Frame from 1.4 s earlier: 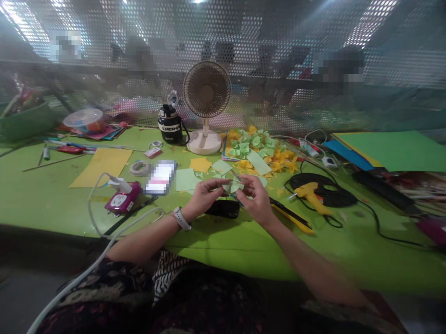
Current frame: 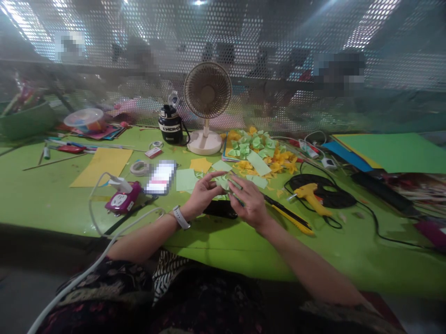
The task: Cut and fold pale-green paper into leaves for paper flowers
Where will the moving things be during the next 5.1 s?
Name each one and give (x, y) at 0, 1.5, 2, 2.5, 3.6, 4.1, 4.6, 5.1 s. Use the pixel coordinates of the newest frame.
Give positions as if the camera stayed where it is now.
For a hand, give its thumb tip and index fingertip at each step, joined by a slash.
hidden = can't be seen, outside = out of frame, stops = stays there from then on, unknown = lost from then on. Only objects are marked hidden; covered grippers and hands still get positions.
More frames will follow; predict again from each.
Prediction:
folded pale-green paper leaf: (224, 183) (231, 184) (234, 186) (234, 187) (233, 187) (236, 184) (235, 184) (232, 189)
left hand: (228, 188)/(226, 173) (227, 189)/(230, 177) (226, 187)/(229, 182) (227, 189)/(229, 183) (228, 187)/(229, 183) (225, 184)/(228, 181) (223, 182)/(227, 179) (226, 191)/(231, 184)
right hand: (232, 195)/(225, 182) (239, 185)/(235, 181) (245, 184)/(238, 179) (241, 187)/(236, 180) (237, 189)/(232, 189) (240, 185)/(238, 192) (240, 186)/(238, 190) (238, 190)/(232, 187)

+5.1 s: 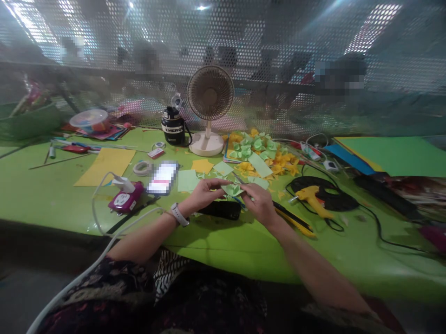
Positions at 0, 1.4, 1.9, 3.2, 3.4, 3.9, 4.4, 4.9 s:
left hand: (228, 192)/(232, 185) (226, 200)/(234, 182) (240, 220)/(234, 180) (228, 186)/(227, 187) (229, 189)/(229, 177) (228, 186)/(225, 183) (228, 186)/(224, 182) (227, 183)/(223, 180)
right hand: (239, 191)/(233, 188) (237, 195)/(227, 182) (225, 231)/(234, 179) (236, 188)/(235, 189) (234, 188)/(233, 186) (234, 189)/(233, 182) (237, 189)/(234, 183) (237, 185)/(235, 182)

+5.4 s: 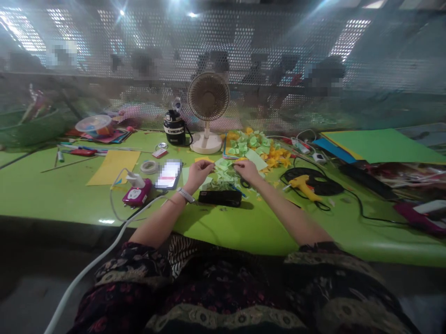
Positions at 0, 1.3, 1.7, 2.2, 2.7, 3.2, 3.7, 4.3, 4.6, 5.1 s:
left hand: (216, 165)/(214, 167) (214, 161)/(212, 167) (213, 160)/(211, 166) (204, 152)/(204, 159) (206, 153)/(206, 159) (206, 154)/(206, 160) (206, 154)/(207, 159) (207, 154)/(207, 161) (205, 153)/(205, 159) (192, 143)/(193, 150)
right hand: (235, 167)/(231, 167) (272, 158)/(268, 157) (263, 175)/(265, 175) (260, 175)/(263, 175) (269, 169)/(272, 170) (281, 164)/(282, 166) (296, 163)/(293, 166) (286, 164)/(284, 167) (277, 167)/(275, 169) (251, 176)/(250, 177)

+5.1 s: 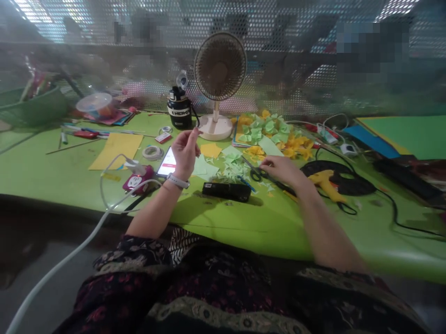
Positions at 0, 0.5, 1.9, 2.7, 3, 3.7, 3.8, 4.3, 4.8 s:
pale-green paper square: (200, 167) (200, 167) (200, 169) (219, 141) (228, 135) (231, 165) (230, 165) (231, 155) (237, 154)
left hand: (196, 128)/(197, 136) (185, 121)/(189, 131) (191, 126)/(195, 134) (222, 153)/(219, 141) (215, 153)/(211, 152) (227, 152)/(228, 155) (230, 157)/(228, 161) (228, 156)/(229, 155) (235, 162)/(238, 160)
right hand: (263, 167)/(262, 169) (227, 165)/(229, 165) (199, 165)/(203, 157) (231, 138)/(231, 140) (238, 134)/(239, 135) (238, 158)/(240, 158) (238, 158)/(240, 159) (238, 168)/(233, 168) (241, 161)/(246, 164)

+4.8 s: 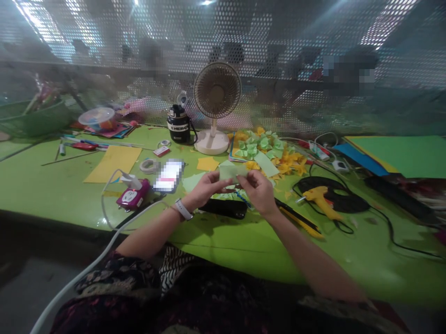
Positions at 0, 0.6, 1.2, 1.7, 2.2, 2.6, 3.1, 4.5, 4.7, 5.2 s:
pale-green paper square: (232, 173) (232, 176) (232, 177) (227, 182) (224, 178) (226, 177) (245, 165) (208, 161) (208, 162) (211, 166)
left hand: (231, 179)/(234, 176) (234, 182)/(236, 179) (232, 182)/(234, 179) (236, 191)/(234, 184) (233, 186)/(229, 180) (234, 188)/(228, 182) (222, 169)/(219, 160) (215, 165)/(213, 165) (215, 165)/(212, 165) (220, 167)/(219, 168)
right hand: (237, 177)/(241, 181) (236, 179)/(242, 182) (240, 176)/(247, 174) (238, 177)/(243, 184) (234, 181)/(244, 191) (233, 181)/(245, 191) (249, 171)/(253, 183) (256, 197)/(260, 195) (258, 199)/(262, 200) (254, 191)/(257, 188)

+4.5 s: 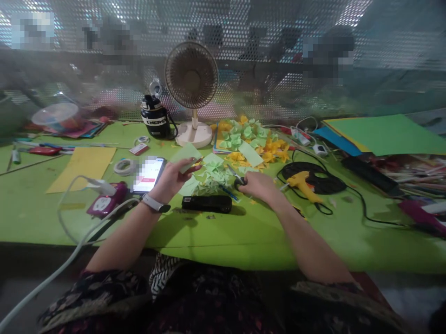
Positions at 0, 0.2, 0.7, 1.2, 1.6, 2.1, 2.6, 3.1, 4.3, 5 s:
pale-green paper square: (186, 157) (187, 158) (190, 162) (180, 151) (189, 160) (194, 165) (195, 164) (195, 166) (192, 167) (193, 169)
black-handled scissors: (239, 178) (240, 180) (235, 177) (233, 172) (224, 184) stops
left hand: (193, 160)/(193, 161) (194, 161)/(192, 161) (199, 162)/(199, 163) (190, 156)/(192, 156) (201, 163)/(202, 164) (206, 168)/(210, 169) (206, 168)/(210, 172) (206, 169)/(210, 171) (202, 165)/(204, 169) (203, 166)/(205, 167)
right hand: (241, 188)/(245, 186) (243, 191)/(248, 191) (235, 185)/(239, 180) (230, 183)/(231, 183) (218, 196)/(225, 192) (216, 196)/(225, 194) stops

